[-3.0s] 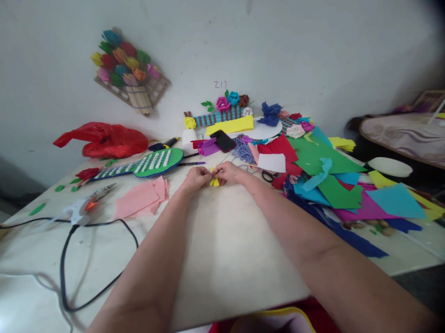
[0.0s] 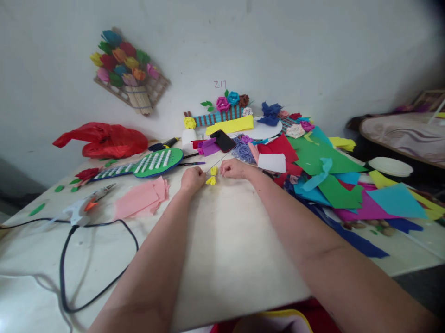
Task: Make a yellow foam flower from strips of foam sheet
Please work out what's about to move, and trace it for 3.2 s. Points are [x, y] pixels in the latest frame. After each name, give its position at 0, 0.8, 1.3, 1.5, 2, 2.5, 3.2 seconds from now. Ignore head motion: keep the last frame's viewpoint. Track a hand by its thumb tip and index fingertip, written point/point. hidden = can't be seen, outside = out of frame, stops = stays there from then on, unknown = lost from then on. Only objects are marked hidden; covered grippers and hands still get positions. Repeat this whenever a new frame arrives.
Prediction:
pleated yellow foam piece: [212, 178] [213, 174] [215, 174] [215, 173] [215, 175] [221, 167] [212, 169]
purple-white yarn strand: [220, 162] [219, 166] [212, 167] stops
left hand: [204, 175]/[203, 178] [204, 169]/[204, 173] [207, 166]/[201, 175] [209, 167]/[202, 174] [211, 169]/[209, 170] [214, 168]/[211, 159] [208, 164]/[209, 169]

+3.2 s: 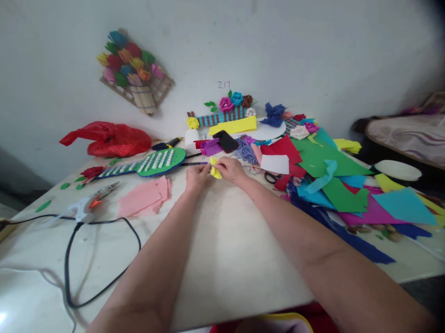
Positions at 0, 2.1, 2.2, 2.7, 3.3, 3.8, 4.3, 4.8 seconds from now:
left hand: [211, 165]/[211, 169] [218, 163]/[220, 172] [218, 164]/[219, 170] [213, 165]/[213, 168] [213, 166]/[213, 169] [209, 161]/[207, 167] [211, 163]/[207, 169] [215, 165]/[210, 169]

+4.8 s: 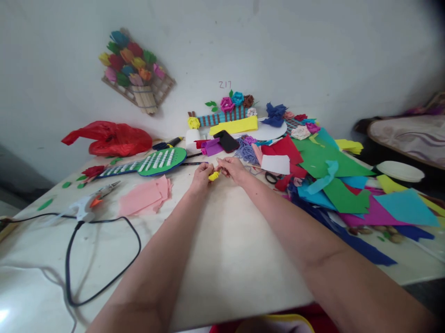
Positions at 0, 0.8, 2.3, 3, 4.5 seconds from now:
right hand: [216, 159]/[220, 167] [215, 176]/[216, 175] [216, 170]/[220, 171] [215, 175]/[220, 172] [217, 168]/[214, 167]

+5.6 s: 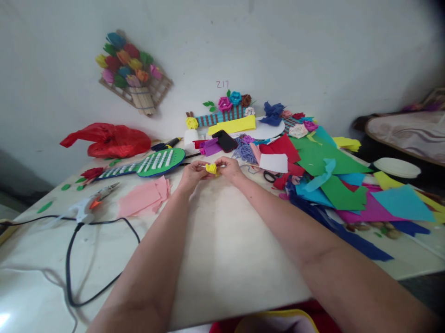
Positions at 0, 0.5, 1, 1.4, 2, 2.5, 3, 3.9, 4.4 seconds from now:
left hand: [212, 170]/[209, 165] [209, 170]/[206, 162] [216, 171]/[208, 169] [217, 171]/[213, 168] [218, 171]/[218, 171] [216, 171]/[215, 170] [211, 170]/[211, 170] [206, 163]/[204, 162] [212, 164]/[211, 169]

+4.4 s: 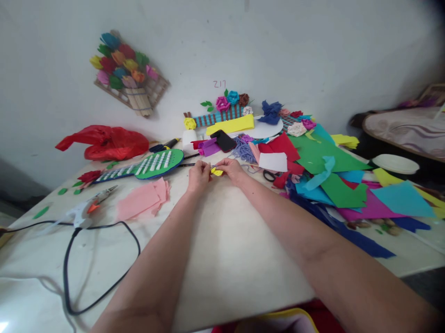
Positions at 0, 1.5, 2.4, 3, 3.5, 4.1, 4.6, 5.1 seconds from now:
pleated yellow foam piece: [216, 172] [214, 172] [214, 173] [215, 175] [219, 184] [217, 177] [210, 171] [213, 170]
black-handled scissors: [266, 173] [266, 173] [266, 173] [266, 173] [266, 173] hidden hidden [250, 180]
purple-white yarn strand: [213, 167] [211, 169] [211, 169] [218, 174] [225, 176] [234, 167] [229, 164] [229, 162]
left hand: [211, 164]/[210, 169] [205, 162]/[204, 166] [206, 161]/[203, 167] [220, 176]/[220, 170] [225, 183]/[224, 174] [215, 173]/[216, 176] [209, 169]/[208, 171] [209, 173]/[208, 176]
right hand: [215, 168]/[217, 166] [214, 161]/[217, 164] [215, 163]/[218, 165] [217, 164]/[219, 162] [221, 166]/[220, 160] [251, 168]/[253, 163] [255, 172]/[258, 165] [248, 172]/[251, 170]

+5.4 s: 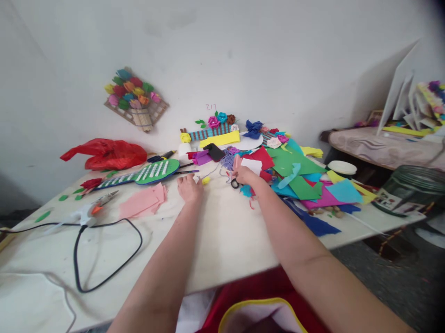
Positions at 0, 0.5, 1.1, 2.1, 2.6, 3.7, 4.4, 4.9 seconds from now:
pleated yellow foam piece: [206, 180] [192, 188] [192, 188] [192, 188] [192, 188] hidden hidden hidden
black-handled scissors: [234, 182] [233, 178] [220, 178] [205, 175] [204, 175] [209, 166] [216, 166] [218, 166]
white foam rectangle: [252, 166] [253, 166] [250, 169] [256, 165] [261, 167] stops
left hand: [199, 180]/[197, 176] [221, 181]/[219, 184] [216, 178]/[216, 179] [194, 176]/[194, 175] [194, 177]/[195, 177] [199, 172]/[201, 171] [207, 173]/[208, 176] [211, 173]/[210, 179]
right hand: [236, 180]/[232, 179] [233, 176]/[231, 173] [231, 182]/[226, 179] [241, 174]/[238, 171] [229, 173]/[230, 170] [214, 173]/[209, 165] [212, 169]/[209, 161] [215, 169]/[212, 164]

